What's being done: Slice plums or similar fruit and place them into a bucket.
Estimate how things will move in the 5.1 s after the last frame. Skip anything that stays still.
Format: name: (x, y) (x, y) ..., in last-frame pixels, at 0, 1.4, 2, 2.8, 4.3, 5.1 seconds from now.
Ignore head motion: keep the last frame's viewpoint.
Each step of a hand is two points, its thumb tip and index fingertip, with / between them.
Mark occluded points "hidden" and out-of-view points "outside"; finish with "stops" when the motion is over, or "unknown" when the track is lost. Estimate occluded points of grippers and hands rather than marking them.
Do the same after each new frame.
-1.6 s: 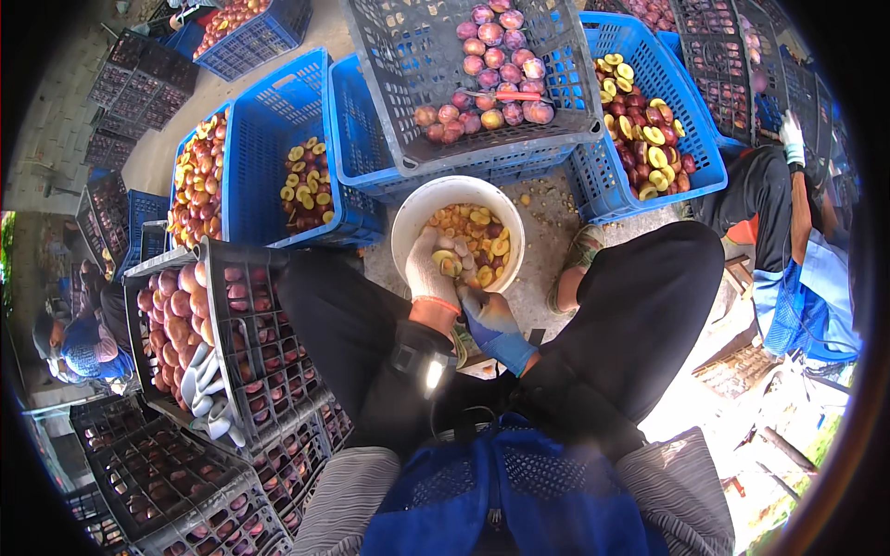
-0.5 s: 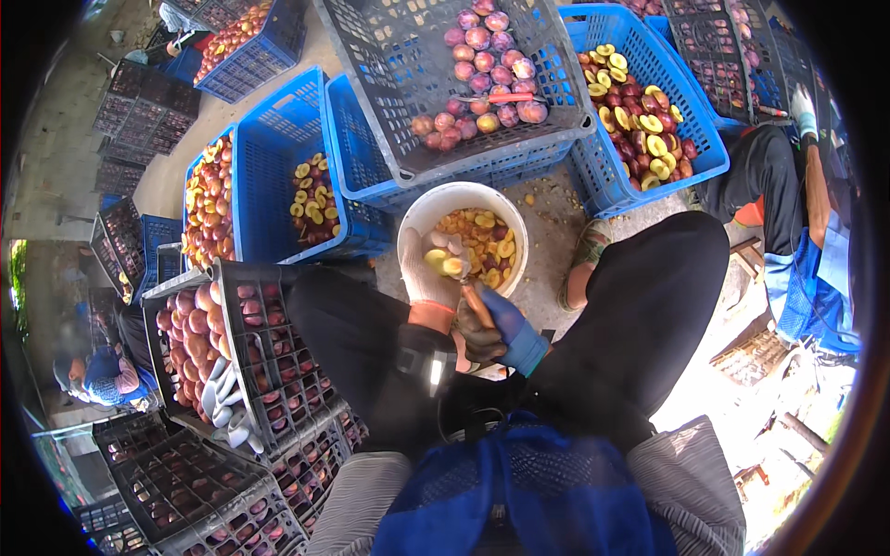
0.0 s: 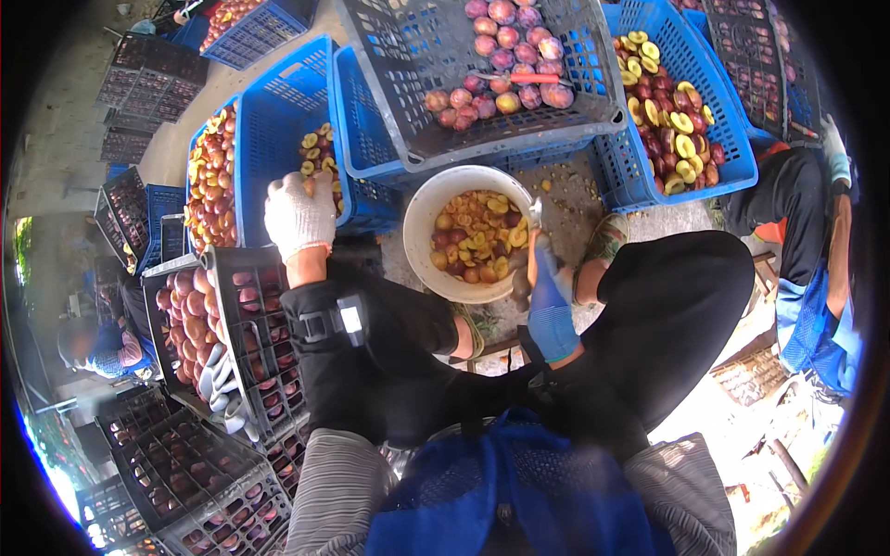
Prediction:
wooden-handled pitting tool: (534, 247) (466, 276) (463, 284) (462, 287) (464, 299) (463, 306)
plum half: hidden (453, 250) (444, 261) (443, 265) (443, 279) (438, 269)
left hand: (335, 183)/(318, 190) (437, 227)/(466, 226) (422, 227)/(442, 240) (421, 234)/(440, 248) (422, 244)/(441, 257) (417, 233)/(441, 263)
right hand: (543, 242)/(518, 268) (471, 288)/(475, 288) (465, 291)/(474, 291) (462, 295)/(467, 296) (464, 302)/(466, 309) (473, 293)/(466, 336)

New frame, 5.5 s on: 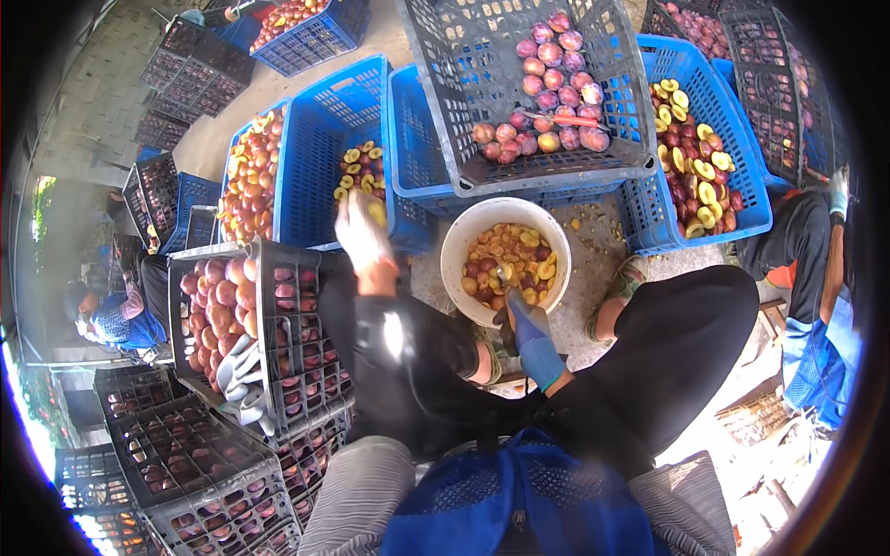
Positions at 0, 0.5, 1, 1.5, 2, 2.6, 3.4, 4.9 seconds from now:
wooden-handled pitting tool: (508, 296) (536, 288) (545, 286) (552, 284) (514, 291) (500, 301) (497, 321) (564, 266)
plum half: hidden hidden hidden (518, 244) (504, 265) (483, 276) (488, 289) hidden
left hand: (368, 197)/(375, 206) (492, 271)/(488, 269) (499, 264)/(495, 255) (515, 245)/(515, 245) (489, 247)/(509, 239) (466, 241)/(490, 258) (488, 257)/(497, 283) (543, 234)/(531, 228)
right hand: (515, 289)/(500, 317) (537, 286)/(521, 314) (549, 278)/(530, 302) (557, 279)/(534, 299) (514, 296)/(507, 310) (503, 305)/(506, 313) (499, 314)/(492, 338) (569, 269)/(547, 293)

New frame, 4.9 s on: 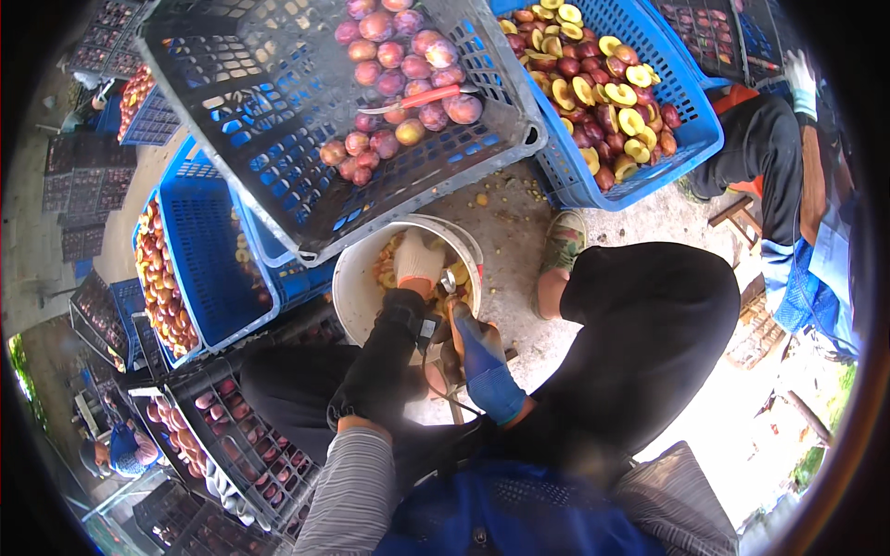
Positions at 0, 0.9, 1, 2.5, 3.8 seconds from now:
wooden-handled pitting tool: (453, 306) (392, 375) (391, 375) (396, 371) hidden
left hand: (438, 242)/(425, 236) (333, 333)/(352, 325) (329, 333)/(352, 327) (339, 331)/(363, 342) (355, 329)/(376, 330)
right hand: (459, 310)/(442, 343) (391, 383)/(407, 375) (391, 383)/(407, 375) (398, 380)/(411, 374) (406, 369)/(406, 356)

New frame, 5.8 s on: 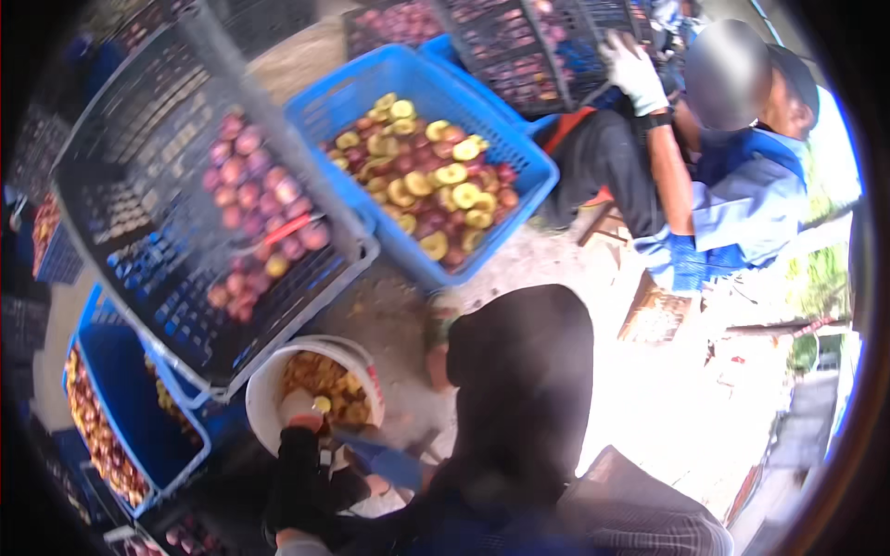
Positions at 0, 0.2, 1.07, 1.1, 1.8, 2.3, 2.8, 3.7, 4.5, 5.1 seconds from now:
wooden-handled pitting tool: (327, 424) (323, 417) (317, 473) (316, 473) (320, 482) (321, 482) (323, 491) (339, 448) (346, 422) (325, 449)
plum half: hidden hidden (283, 469) (283, 467) (290, 477) (293, 478) (294, 484) (225, 475) hidden hidden
left hand: (326, 400)/(312, 386) (321, 400)/(307, 386) (280, 465)/(286, 451) (277, 462)/(288, 450) (250, 457)/(278, 464) (254, 458)/(282, 463) (253, 462)/(280, 475) (178, 462)/(215, 468) (302, 405)/(297, 395) (264, 449)/(275, 422)
right hand: (346, 442)/(337, 438) (335, 434)/(329, 421) (315, 481)/(321, 472) (314, 484)/(322, 471) (319, 492)/(326, 481) (323, 494)/(325, 481) (320, 498)/(328, 491) (341, 439)/(342, 465) (349, 412)/(346, 443) (331, 455)/(340, 471)

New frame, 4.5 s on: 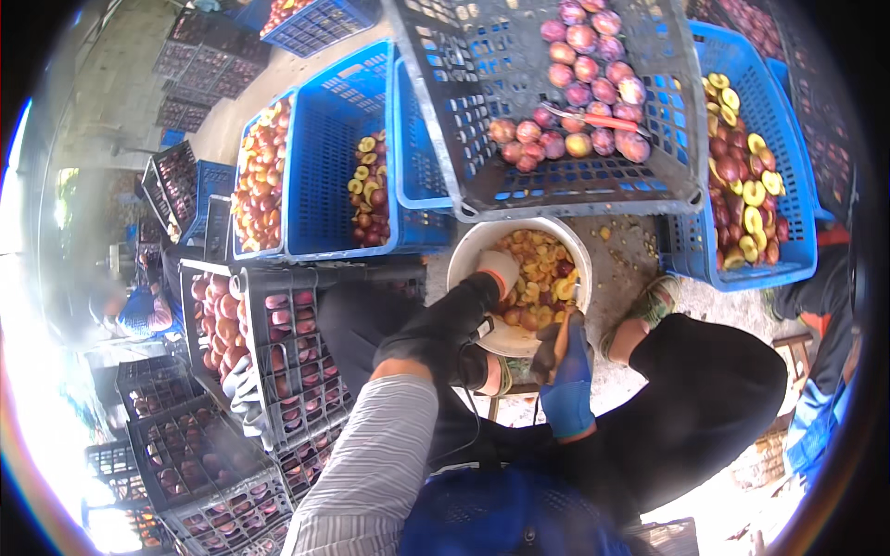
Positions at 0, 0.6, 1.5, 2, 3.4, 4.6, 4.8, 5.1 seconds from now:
wooden-handled pitting tool: (566, 322) (530, 331) (487, 357) (485, 362) (571, 333) (498, 350) (489, 353) (487, 353)
plum half: hidden (508, 301) (469, 331) (470, 341) (348, 222) hidden hidden hidden
left hand: (504, 273)/(506, 261) (489, 291)/(518, 275) (467, 302)/(479, 319) (471, 313)/(481, 334) (359, 214)/(339, 221) (489, 284)/(508, 290) (479, 295)/(494, 295) (473, 298)/(486, 294)
right hand: (578, 317)/(547, 339) (533, 341)/(518, 359) (478, 366)/(482, 363) (487, 363)/(482, 378) (590, 326)/(556, 342) (500, 361)/(503, 363) (488, 367)/(496, 362) (488, 366)/(493, 358)

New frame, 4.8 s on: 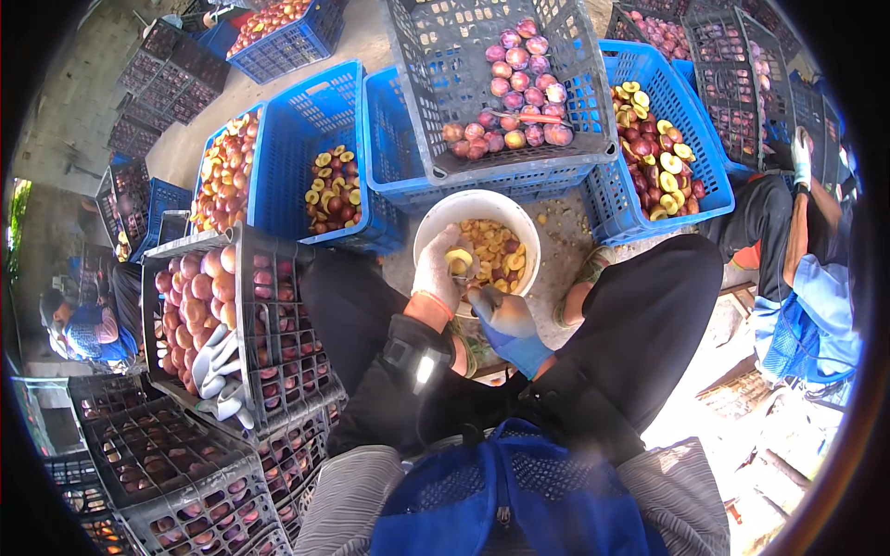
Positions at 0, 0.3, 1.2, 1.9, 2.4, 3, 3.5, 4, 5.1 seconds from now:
wooden-handled pitting tool: (469, 286) (467, 288) (470, 298) (490, 285) (513, 265) (511, 261) (481, 279) (471, 282) (467, 296)
plum half: (458, 260) (455, 262) (456, 273) (409, 233) hidden hidden hidden hidden hidden
plum half: hidden hidden hidden hidden hidden (478, 243) (459, 251) (453, 255) (451, 271)
left hand: (456, 230)/(468, 232) (452, 234)/(461, 233) (435, 234)/(463, 265) (370, 203)/(412, 218) (459, 266)/(455, 266) (477, 250)/(481, 245) (441, 216)/(461, 235) (419, 221)/(456, 237) (430, 230)/(451, 241)
right hand: (472, 294)/(475, 299) (471, 295)/(471, 296) (466, 298)/(469, 310) (500, 271)/(482, 298) (520, 261)/(500, 287) (520, 258)/(500, 283) (486, 276)/(471, 303) (472, 289)/(473, 298) (463, 294)/(461, 310)

